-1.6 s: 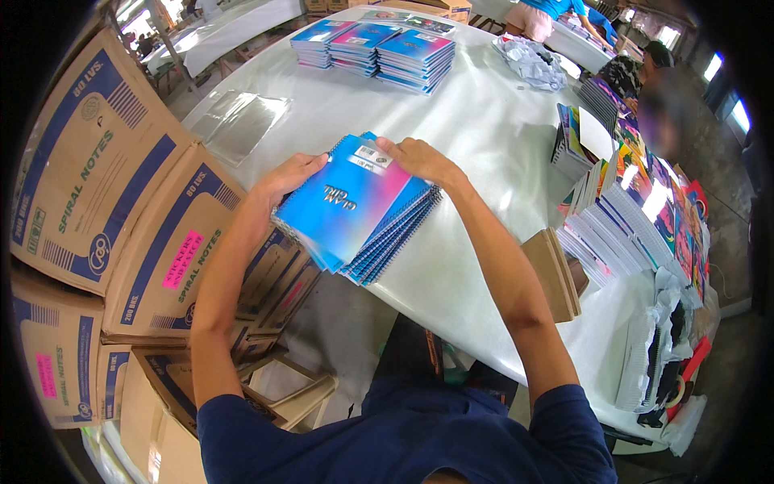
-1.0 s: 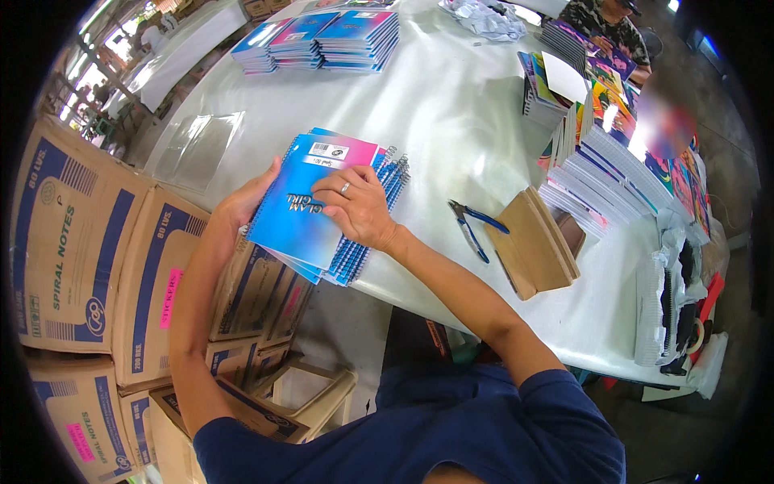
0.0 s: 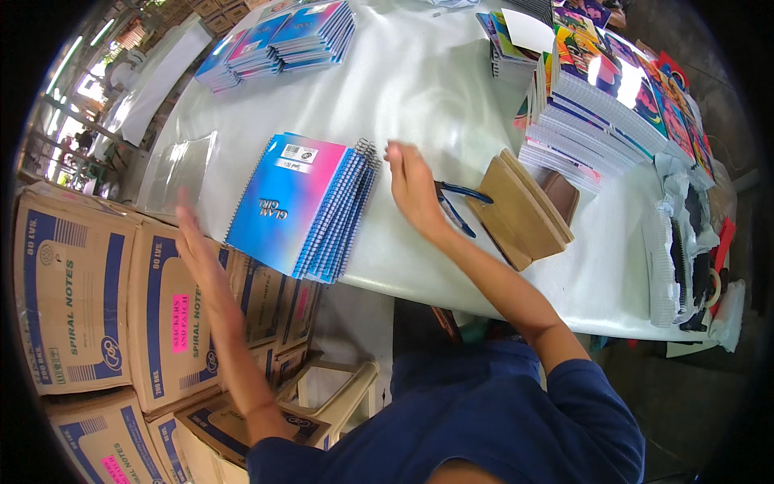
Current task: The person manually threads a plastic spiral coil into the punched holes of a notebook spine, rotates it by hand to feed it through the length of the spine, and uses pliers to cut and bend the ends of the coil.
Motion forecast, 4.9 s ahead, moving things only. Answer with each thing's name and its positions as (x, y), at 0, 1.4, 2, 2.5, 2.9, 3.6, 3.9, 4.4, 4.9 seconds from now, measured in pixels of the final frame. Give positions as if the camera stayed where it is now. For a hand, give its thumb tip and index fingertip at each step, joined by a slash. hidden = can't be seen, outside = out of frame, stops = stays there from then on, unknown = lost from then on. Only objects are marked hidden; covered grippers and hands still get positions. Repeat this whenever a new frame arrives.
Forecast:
stack of blue and pink spiral notebooks: (301, 207) (311, 212) (317, 212) (328, 220) stops
blue-handled pliers: (455, 201) (455, 201) (455, 201) (430, 193) (444, 252) (390, 215) stops
left hand: (191, 206)/(198, 191) (235, 206)/(251, 213) (210, 212)/(219, 214) (373, 183)/(372, 146) (382, 199)/(366, 181) (374, 173)/(414, 145) (374, 170)/(411, 142) (377, 170)/(414, 142) (375, 173)/(412, 148)
right hand: (389, 152)/(386, 144) (308, 267)/(291, 230) (320, 253)/(310, 218) (443, 214)/(442, 196) (454, 261)/(450, 234) (407, 180)/(365, 230) (404, 176)/(367, 226) stops

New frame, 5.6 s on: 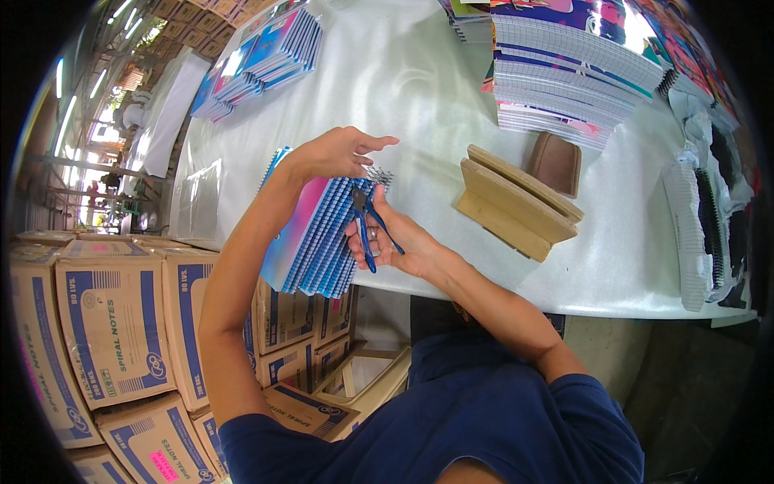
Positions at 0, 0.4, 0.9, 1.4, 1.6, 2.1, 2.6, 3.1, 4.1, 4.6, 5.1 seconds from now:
blue-handled pliers: (369, 220) (372, 216) (377, 212) (378, 216) (381, 219) (384, 216) (387, 218) (386, 217) (390, 220) (393, 224) (398, 223)
left hand: (357, 173)/(397, 140) (367, 175)/(405, 143) (370, 175)/(404, 157) (370, 178)/(395, 162) (373, 179)/(397, 161) (372, 176)/(408, 153) (374, 178)/(413, 154) (375, 178)/(414, 154) (376, 179)/(418, 153) (373, 178)/(418, 152) (381, 176)/(416, 149)
right hand: (381, 183)/(353, 234) (386, 182)/(360, 230) (390, 183)/(367, 227) (390, 182)/(369, 229) (392, 184)/(371, 233) (394, 182)/(369, 229) (397, 182)/(372, 230) (397, 180)/(373, 228) (398, 183)/(380, 230) (399, 188)/(377, 234) (403, 187)/(383, 231)

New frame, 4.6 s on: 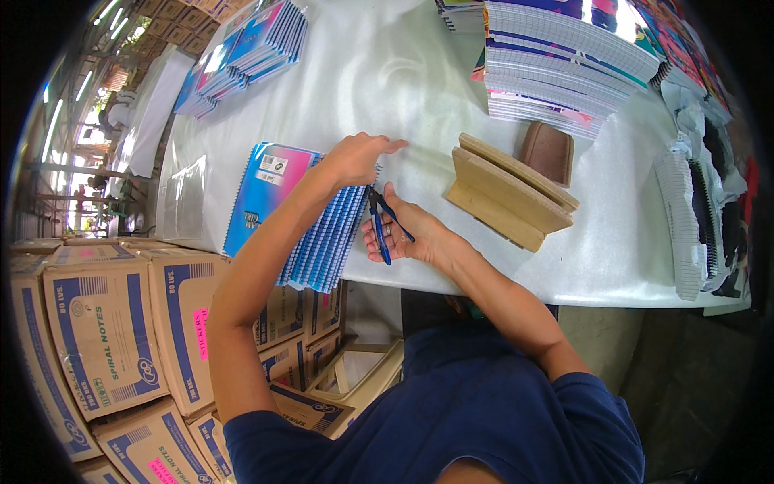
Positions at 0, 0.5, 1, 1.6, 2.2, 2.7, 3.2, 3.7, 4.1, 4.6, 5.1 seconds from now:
stack of blue and pink spiral notebooks: (300, 220) (297, 221) (294, 216) (294, 216) (294, 216) (301, 215) (300, 205) (283, 205) stops
blue-handled pliers: (381, 217) (386, 215) (397, 215) (591, 191) (626, 215) (626, 215) (584, 234) (610, 191) (272, 185) (292, 189) (286, 193)
bunch of black coil offcuts: hidden hidden hidden (452, 142) (659, 185) hidden hidden hidden hidden hidden hidden
left hand: (360, 171)/(405, 143) (367, 169)/(404, 140) (380, 176)/(409, 142) (472, 159)/(466, 90) (634, 217)/(686, 201) (330, 264)/(254, 270) (343, 272)/(351, 249) (306, 274)/(306, 258) (304, 197)/(293, 176) (308, 202)/(293, 177) (313, 202)/(294, 176)
right hand: (386, 180)/(366, 228) (391, 179)/(371, 224) (399, 186)/(394, 230) (582, 195)/(605, 170) (692, 189)/(665, 157) (659, 175)/(657, 164) (588, 243)/(593, 216) (615, 195)/(610, 153) (324, 153)/(298, 175) (346, 158)/(325, 158) (337, 166)/(314, 182)

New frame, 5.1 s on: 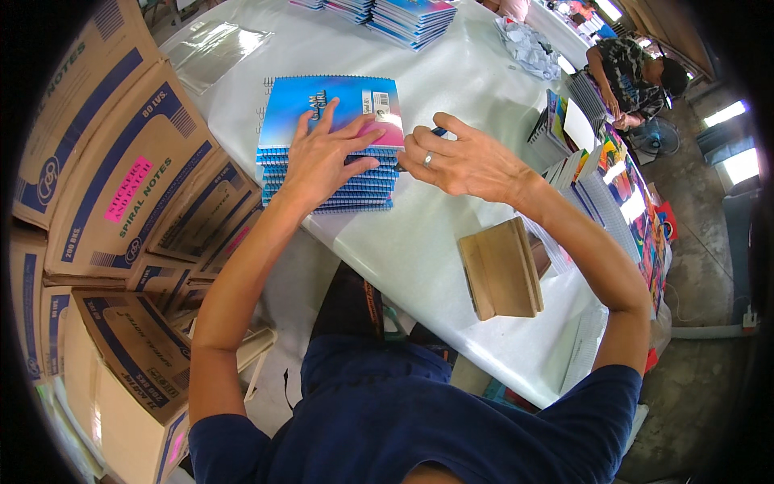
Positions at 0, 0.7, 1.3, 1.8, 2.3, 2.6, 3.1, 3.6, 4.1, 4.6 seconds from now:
blue-handled pliers: (421, 148) (413, 146) (419, 158) (411, 166) (411, 174) (404, 191) (407, 176) (396, 190) (392, 199) (406, 186)
left hand: (373, 163)/(381, 131) (371, 170)/(384, 128) (368, 178)/(386, 127) (367, 186)/(386, 128) (366, 194)/(390, 136) (365, 195)/(390, 136) (363, 199)/(388, 137) (362, 204)/(391, 142) (359, 208)/(388, 148) (359, 207)/(387, 147)
right hand: (436, 162)/(409, 155) (431, 165)/(415, 156) (437, 173)/(417, 166) (429, 180)/(407, 171) (430, 186)/(411, 180) (434, 207)/(424, 191) (424, 189)/(401, 185) (427, 199)/(417, 188) (425, 210)/(416, 198) (421, 200)/(400, 195)

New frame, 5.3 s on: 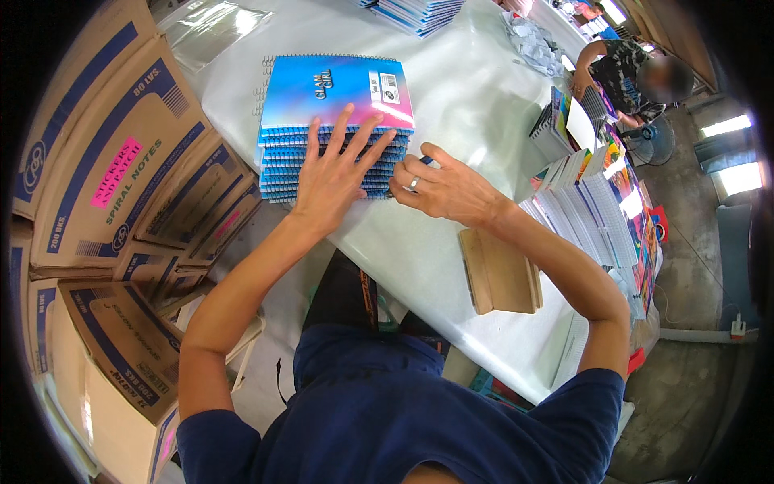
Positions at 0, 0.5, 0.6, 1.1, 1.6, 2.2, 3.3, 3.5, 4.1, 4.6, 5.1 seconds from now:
stack of blue and pink spiral notebooks: (334, 125) (335, 126) (336, 124) (334, 124) (332, 126) (335, 121) (347, 145) (353, 154) (352, 151) (351, 144) (340, 145)
blue-handled pliers: (412, 173) (397, 188) (414, 178) (413, 178) (395, 189) (479, 202) (479, 202) (479, 202) (479, 202) (484, 196) (470, 236)
left hand: (360, 196)/(394, 134) (360, 196)/(394, 135) (360, 198)/(395, 135) (359, 197)/(393, 135) (356, 196)/(392, 135) (361, 208)/(321, 163) (301, 88)/(305, 126) (345, 74)/(336, 112) (389, 82)/(357, 116) (406, 108)/(416, 74) (392, 177)/(413, 154)
right hand: (420, 190)/(403, 182) (421, 199)/(414, 191) (425, 193)/(410, 185) (426, 192)/(406, 188) (427, 217)/(419, 202) (397, 42)/(406, 54) (434, 130)/(385, 157) (419, 194)/(375, 190) (322, 208)/(340, 171) (456, 195)/(481, 172) (439, 232)/(459, 199)

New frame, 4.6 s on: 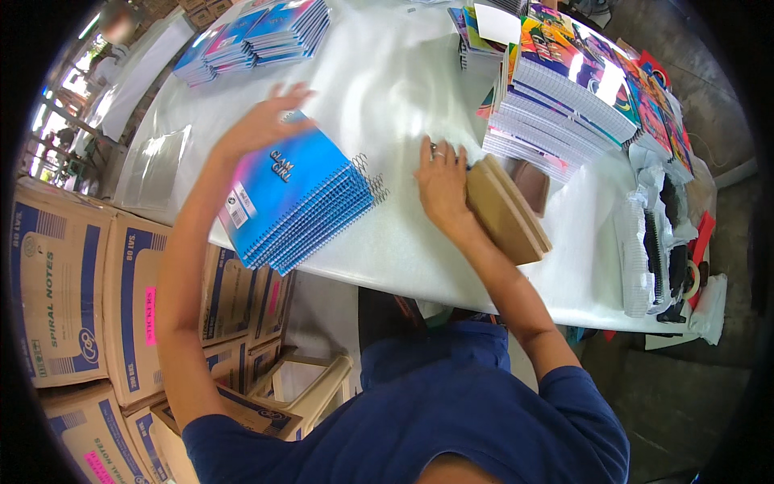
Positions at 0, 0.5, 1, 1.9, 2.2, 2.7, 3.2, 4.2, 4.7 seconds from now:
blue-handled pliers: (440, 157) (450, 202) (419, 196) (339, 216) (343, 222) (352, 228) (352, 230) (363, 232) (367, 223)
left hand: (311, 138)/(306, 101) (337, 202)/(350, 167) (352, 178)/(375, 146) (343, 173)/(392, 145) (344, 174)/(390, 143) (348, 178)/(395, 152) (349, 182)/(396, 161) (357, 178)/(394, 172) (361, 189)/(382, 183)
right hand: (416, 173)/(423, 137) (420, 217)/(417, 176) (416, 212)/(418, 194) (357, 187)/(324, 234) (361, 186)/(321, 232) (370, 191)/(335, 238) (372, 196)/(336, 240) (382, 200)/(342, 241) (386, 194)/(355, 236)

